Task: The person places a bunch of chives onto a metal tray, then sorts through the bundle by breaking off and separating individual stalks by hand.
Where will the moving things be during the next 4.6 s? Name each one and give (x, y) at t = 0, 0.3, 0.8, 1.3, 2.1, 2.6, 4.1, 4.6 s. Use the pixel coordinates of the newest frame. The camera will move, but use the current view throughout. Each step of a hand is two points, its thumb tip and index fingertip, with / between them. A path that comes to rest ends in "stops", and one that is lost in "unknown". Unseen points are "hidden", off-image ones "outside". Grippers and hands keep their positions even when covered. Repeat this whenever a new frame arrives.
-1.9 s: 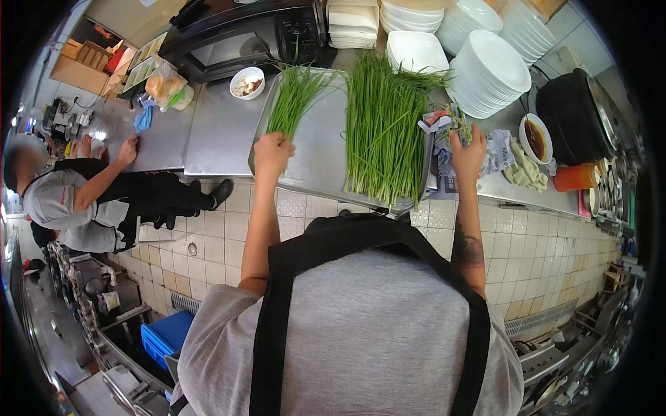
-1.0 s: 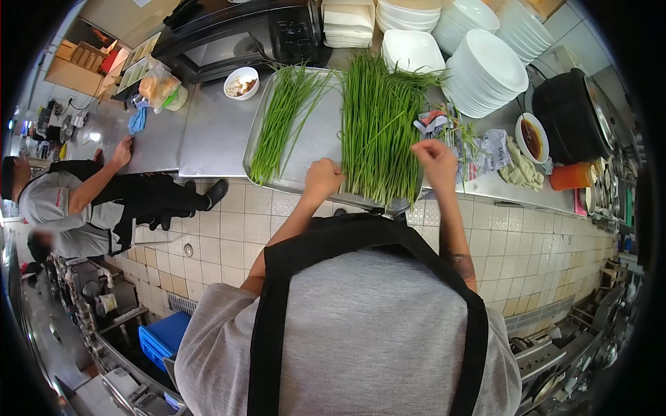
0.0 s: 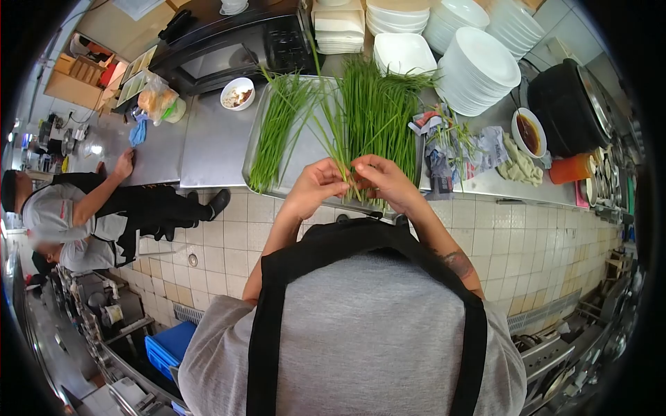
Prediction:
small bunch of green chives: (333, 133) (331, 141) (322, 143) (294, 139) (312, 115) (318, 152) (314, 118) (300, 114)
left hand: (346, 186)/(347, 173) (347, 185)/(347, 174) (351, 168)/(358, 165) (321, 143)/(332, 142) (349, 152)/(356, 152) (349, 153)/(355, 153) (341, 146)/(351, 146) (335, 144)/(345, 145)
right hand: (356, 168)/(353, 168) (375, 164)/(375, 157) (358, 170)/(353, 171) (429, 148)/(428, 148) (359, 164)/(360, 164) (405, 148)/(400, 148) (367, 165)/(363, 172) (365, 160)/(362, 167)

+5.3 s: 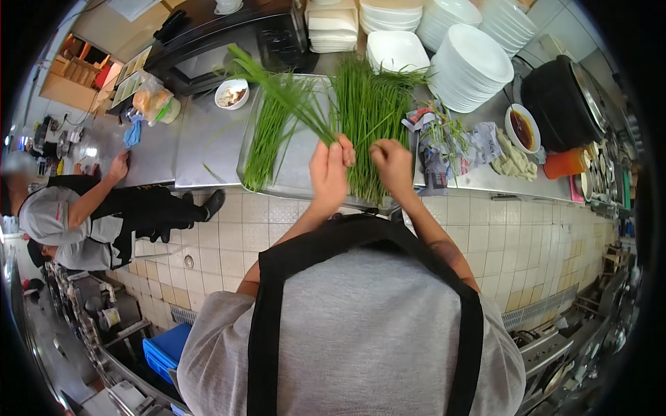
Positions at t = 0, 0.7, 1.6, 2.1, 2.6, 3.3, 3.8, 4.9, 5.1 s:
small bunch of green chives: (299, 106) (273, 121) hidden hidden hidden hidden hidden hidden hidden
small bunch of green chives: hidden hidden (324, 140) (296, 125) (300, 109) (315, 111) (329, 115) hidden hidden
left hand: (337, 143)/(347, 146) (270, 160)/(256, 148) (324, 153)/(333, 149) (308, 135)/(307, 123) (326, 138)/(325, 123) (329, 137)/(343, 135) (341, 146)/(353, 147) (338, 176)/(332, 176) (330, 169)/(330, 170)
right hand: (379, 148)/(377, 146) (344, 172)/(346, 166) (343, 163)/(341, 165) (452, 139)/(457, 135) (347, 161)/(345, 159) (353, 155)/(347, 160) (366, 150)/(363, 155) (380, 150)/(382, 138) (355, 166)/(355, 159)

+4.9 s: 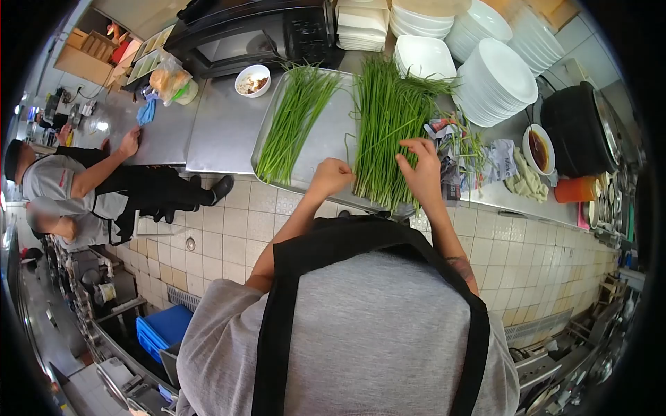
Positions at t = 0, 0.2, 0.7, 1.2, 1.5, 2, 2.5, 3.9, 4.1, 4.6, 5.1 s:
small bunch of green chives: hidden (352, 130) (350, 126) (331, 115) (342, 123) (354, 131) (331, 119) (324, 120) (316, 145) (313, 146) (302, 132)
left hand: (354, 177)/(348, 176) (349, 170)/(349, 171) (351, 178)/(350, 172) (349, 152)/(351, 143) (354, 159)/(355, 147) (359, 167)/(360, 160) (353, 147)/(352, 140) (362, 152)/(363, 145) (366, 154)/(368, 147) (360, 154)/(361, 150) (332, 158)/(331, 160)
right hand: (401, 157)/(405, 145) (374, 169)/(375, 162) (353, 168)/(353, 168) (353, 170)/(355, 169) (370, 157)/(374, 148) (366, 154)/(366, 147) (406, 154)/(408, 151) (377, 163)/(376, 162) (384, 154)/(380, 155) (373, 164)/(374, 161) (445, 133)/(446, 132)

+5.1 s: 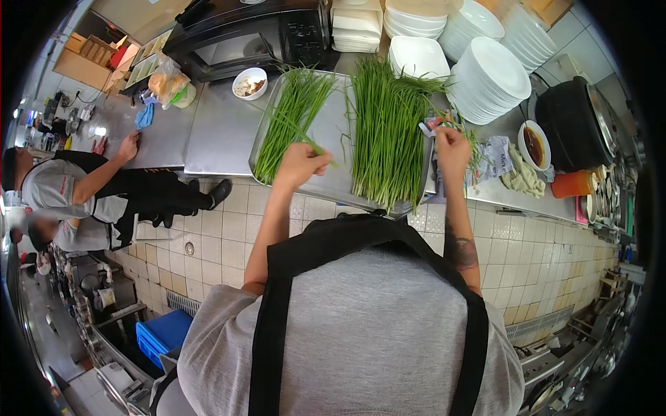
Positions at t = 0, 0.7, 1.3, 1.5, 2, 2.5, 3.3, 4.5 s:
small bunch of green chives: (299, 132) (284, 130) hidden hidden hidden hidden hidden hidden
single chive stalk: (347, 133) (344, 130) (336, 125) (338, 118) (320, 133) hidden hidden hidden
small bunch of green chives: hidden hidden hidden hidden hidden hidden (318, 97) (306, 119)
left hand: (329, 157)/(327, 159) (287, 171)/(277, 172) (319, 129)/(331, 132) (338, 120)/(344, 121) (302, 107)/(308, 105) (344, 170)/(336, 169) (325, 156)/(350, 151) (327, 140)/(339, 150)
right hand: (440, 130)/(441, 129) (347, 133)/(346, 128) (344, 140)/(343, 139) (346, 144)/(347, 144) (440, 137)/(435, 137) (439, 154)/(451, 134) (346, 187)/(347, 186) (359, 167)/(358, 163)

